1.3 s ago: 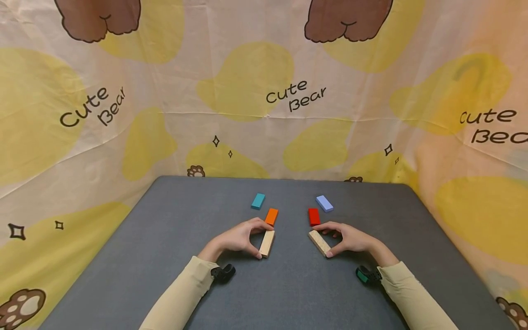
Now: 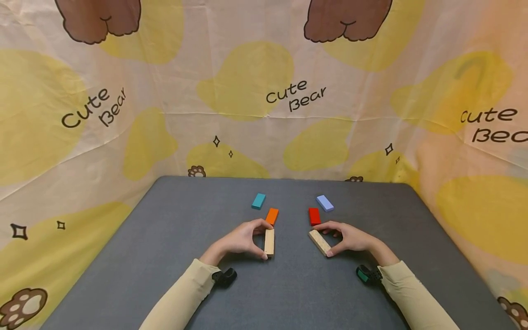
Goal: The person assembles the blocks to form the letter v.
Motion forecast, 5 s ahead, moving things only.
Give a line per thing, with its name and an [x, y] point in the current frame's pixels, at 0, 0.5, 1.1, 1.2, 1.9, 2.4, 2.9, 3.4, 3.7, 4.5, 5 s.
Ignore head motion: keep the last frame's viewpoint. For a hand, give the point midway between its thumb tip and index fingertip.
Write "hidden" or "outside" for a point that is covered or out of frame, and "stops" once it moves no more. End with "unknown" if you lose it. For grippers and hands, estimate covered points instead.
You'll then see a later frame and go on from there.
plain wooden block: [270, 242] [271, 242] [274, 243] [274, 244] [278, 246] [281, 246] [282, 246] [283, 247] [284, 248] [285, 253] [284, 256]
left hand: [267, 243] [269, 244] [271, 245] [272, 246] [275, 248] [278, 248] [280, 249] [281, 249] [282, 250] [283, 256] [283, 259]

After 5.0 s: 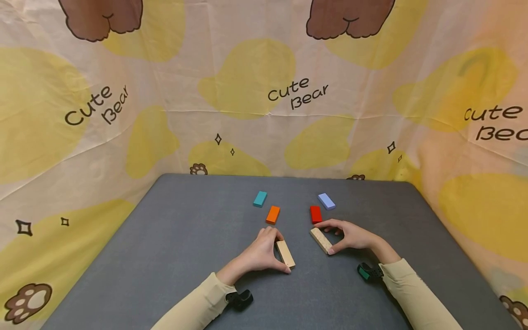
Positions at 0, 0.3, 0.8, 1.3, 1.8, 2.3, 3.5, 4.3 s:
left hand: [284, 257] [283, 259] [282, 257] [279, 252] [279, 248] stops

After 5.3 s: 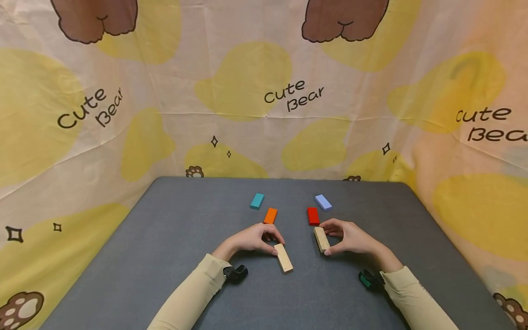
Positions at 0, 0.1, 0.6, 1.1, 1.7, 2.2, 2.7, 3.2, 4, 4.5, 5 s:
plain wooden block: [322, 240] [322, 240] [321, 240] [321, 240] [319, 241] [318, 241] [317, 242] [315, 244] [312, 247] [310, 250] [308, 251]
right hand: [320, 239] [320, 239] [318, 240] [319, 240] [318, 241] [316, 242] [315, 243] [313, 244] [311, 248] [308, 250] [306, 253]

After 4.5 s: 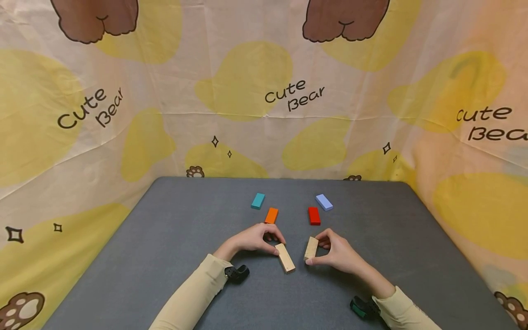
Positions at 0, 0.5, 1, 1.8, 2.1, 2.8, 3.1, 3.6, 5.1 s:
plain wooden block: [311, 249] [309, 251] [307, 253] [305, 256] stops
right hand: [309, 250] [307, 252] [305, 254] [303, 258] [304, 259] [306, 258] [306, 257] [307, 257] [314, 230]

